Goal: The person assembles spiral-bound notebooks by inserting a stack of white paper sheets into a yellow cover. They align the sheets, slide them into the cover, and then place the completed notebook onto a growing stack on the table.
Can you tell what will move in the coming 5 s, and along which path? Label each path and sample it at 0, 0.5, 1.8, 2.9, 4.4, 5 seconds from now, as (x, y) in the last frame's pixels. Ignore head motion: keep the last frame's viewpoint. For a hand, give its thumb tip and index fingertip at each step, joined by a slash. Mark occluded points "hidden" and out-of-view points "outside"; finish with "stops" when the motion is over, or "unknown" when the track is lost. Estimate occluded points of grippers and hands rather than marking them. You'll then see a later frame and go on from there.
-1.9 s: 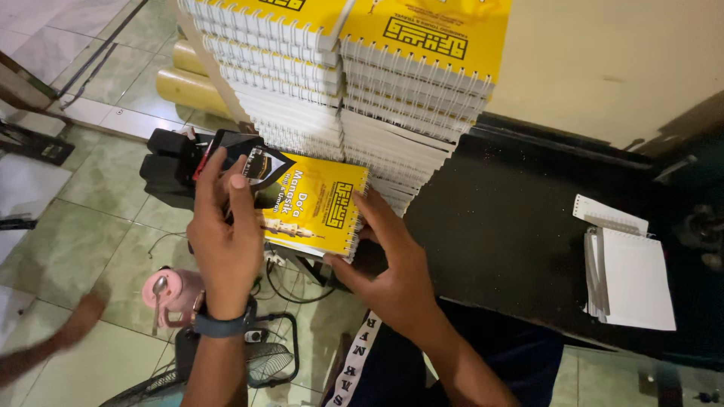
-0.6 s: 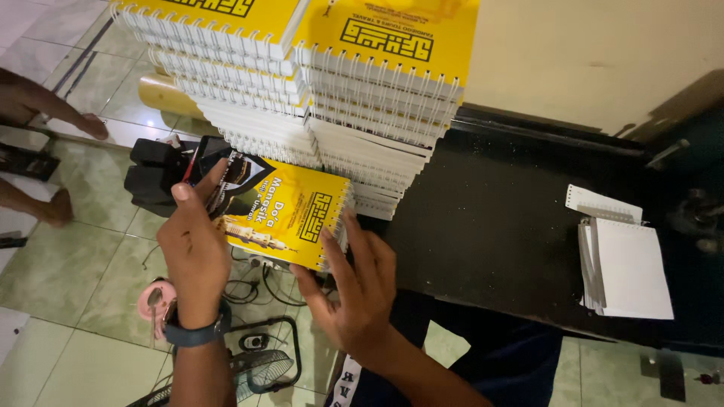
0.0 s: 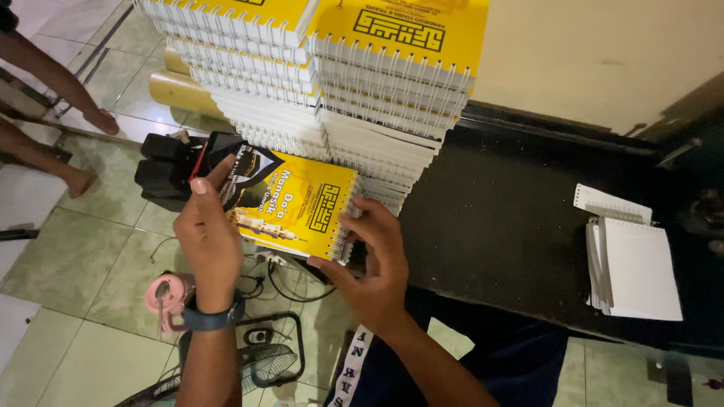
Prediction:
small spiral notebook with yellow cover and white pages: (641, 269) (641, 269) (641, 269) (641, 270) (510, 208) (507, 207)
left hand: (201, 190)/(238, 164) (174, 204)/(217, 167) (186, 189)/(235, 148) (452, 318)/(462, 326) (487, 182)/(485, 181) (486, 182)/(485, 182)
right hand: (314, 268)/(347, 223) (315, 281)/(365, 218) (299, 297)/(348, 211) (585, 278)/(623, 263) (518, 175)/(519, 165) (524, 180)/(513, 176)

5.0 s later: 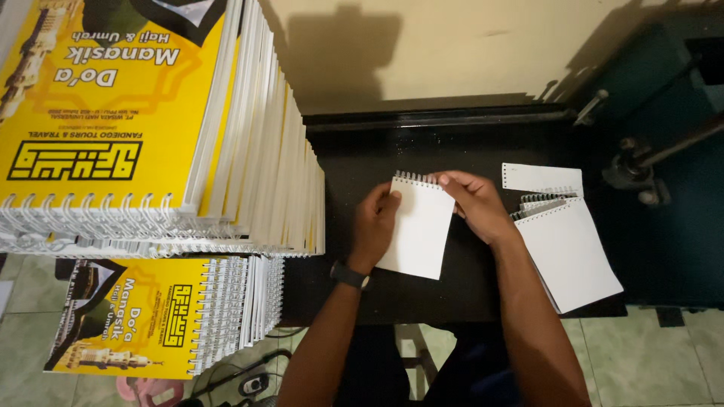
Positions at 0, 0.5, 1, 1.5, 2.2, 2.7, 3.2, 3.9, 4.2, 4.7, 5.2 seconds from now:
small spiral notebook with yellow cover and white pages: (416, 226) (421, 237) (417, 228) (414, 225) (412, 163) (413, 161) (411, 164) (413, 167) (423, 175) (423, 196) (433, 208)
left hand: (399, 196)/(403, 192) (410, 204)/(413, 198) (415, 247)/(402, 206) (403, 274)/(402, 247) (406, 207)/(400, 186) (408, 210)/(401, 190) (408, 210)/(403, 189) (409, 211)/(404, 186) (404, 223)/(405, 181) (375, 203)/(375, 170) (387, 198)/(388, 190)
right hand: (437, 183)/(428, 179) (430, 200)/(426, 186) (422, 196)/(420, 187) (428, 288)/(434, 252) (429, 207)/(430, 187) (429, 209)/(434, 191) (432, 209)/(435, 193) (435, 217)/(445, 182) (430, 191)/(443, 178) (443, 204)/(446, 191) (446, 211)/(457, 205)

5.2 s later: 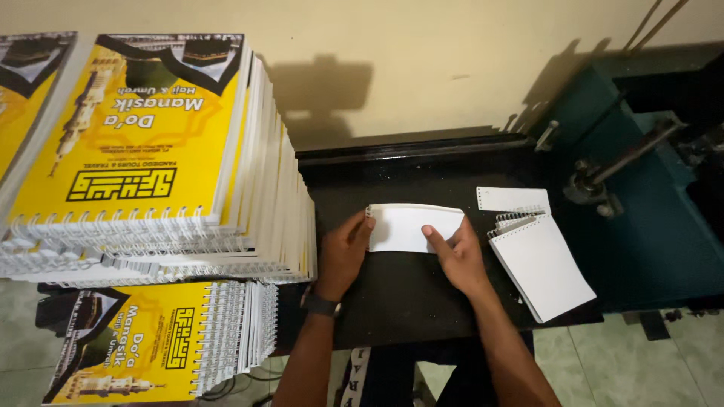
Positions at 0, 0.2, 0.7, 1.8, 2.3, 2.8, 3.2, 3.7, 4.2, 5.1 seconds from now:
small spiral notebook with yellow cover and white pages: (414, 228) (415, 231) (415, 234) (423, 226) (428, 222) (387, 224) (390, 228) (399, 243) (405, 257) (409, 258)
left hand: (372, 223)/(373, 217) (378, 229)/(372, 221) (388, 232)/(372, 231) (386, 235)/(379, 230) (393, 232)/(378, 223) (355, 218)/(379, 210) (348, 222)/(382, 220) (391, 264)/(397, 234) (393, 274)/(407, 244) (395, 277)/(408, 252)
right hand: (427, 233)/(437, 227) (431, 239)/(440, 235) (425, 236)/(436, 231) (440, 227)/(446, 221) (450, 225)/(453, 220) (379, 277)/(386, 250) (389, 279)/(397, 242) (449, 228)/(482, 216) (435, 233)/(438, 223) (445, 242)/(446, 230)

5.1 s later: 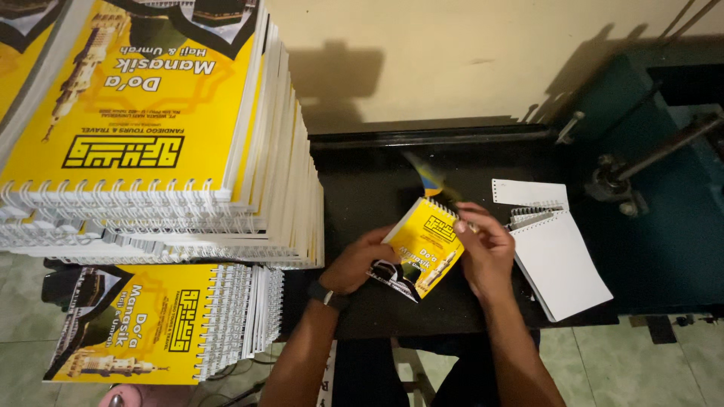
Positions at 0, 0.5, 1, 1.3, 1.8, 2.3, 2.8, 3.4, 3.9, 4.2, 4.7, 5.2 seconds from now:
small spiral notebook with yellow cover and white pages: (421, 248) (422, 248) (425, 253) (432, 249) (440, 284) (48, 355) (120, 325) (134, 315) stops
small white spiral notebook: (561, 265) (561, 265) (561, 265) (561, 265) (561, 265) (561, 265) (561, 265) (561, 265) (561, 265) (556, 260) (543, 276) (455, 225)
left hand: (406, 267)/(421, 242) (410, 266)/(423, 243) (418, 255)/(428, 234) (428, 259)/(407, 220) (420, 321)/(420, 296) outside (75, 355)/outside outside outside/(34, 335) outside/(52, 341) (381, 375)/(397, 346) (449, 198)/(449, 196)
right hand: (460, 233)/(462, 221) (458, 230)/(463, 222) (447, 241)/(452, 228) (453, 242)/(458, 237) (491, 250)/(450, 251) (450, 227)/(445, 228) (441, 229)/(437, 229) (438, 230)/(433, 231) (439, 231)/(434, 231) (515, 248)/(541, 231) (508, 279)/(526, 252) (485, 209)/(478, 205)

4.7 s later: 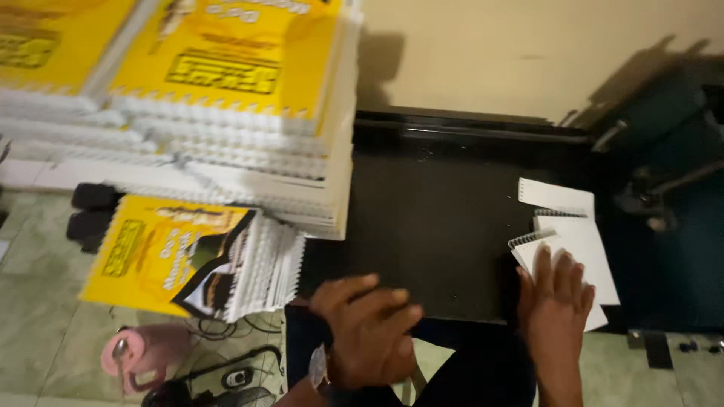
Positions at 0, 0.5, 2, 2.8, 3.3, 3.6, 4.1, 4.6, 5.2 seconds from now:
small white spiral notebook: (557, 283) (476, 219) (436, 223) (438, 219) (430, 219) (429, 216) (428, 172) stops
left hand: (404, 344)/(419, 320) (480, 190)/(479, 189) (447, 185)/(447, 180) (444, 186)/(442, 180) (434, 262)/(421, 218) (415, 260)/(419, 237) (419, 202)/(421, 186) (417, 201)/(419, 185) (418, 203)/(412, 187)
right hand: (525, 279)/(548, 254) (516, 205)/(508, 201) (467, 188)/(463, 178) (464, 187)/(466, 177) (449, 190)/(452, 177) (445, 264)/(452, 233) (442, 210)/(442, 194) stops

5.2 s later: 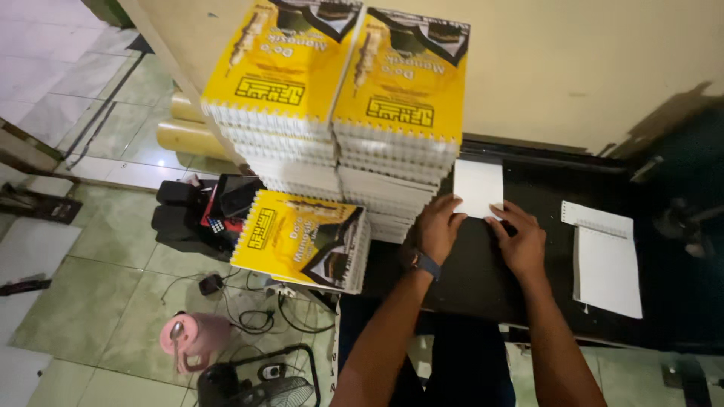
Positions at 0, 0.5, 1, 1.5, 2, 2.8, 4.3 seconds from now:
small white spiral notebook: (478, 189) (478, 189) (479, 185) (484, 181) (488, 206) (508, 204) (520, 211)
left hand: (470, 214)/(465, 200) (468, 215)/(464, 201) (465, 213)/(463, 201) (464, 213)/(467, 201) (463, 246)/(461, 230) (477, 187)/(469, 183) (493, 202)/(478, 203)
right hand: (489, 224)/(492, 211) (488, 225)/(491, 213) (487, 222)/(492, 210) (482, 220)/(502, 193) (501, 226)/(508, 209) (515, 213)/(528, 205) (528, 202)/(540, 207)

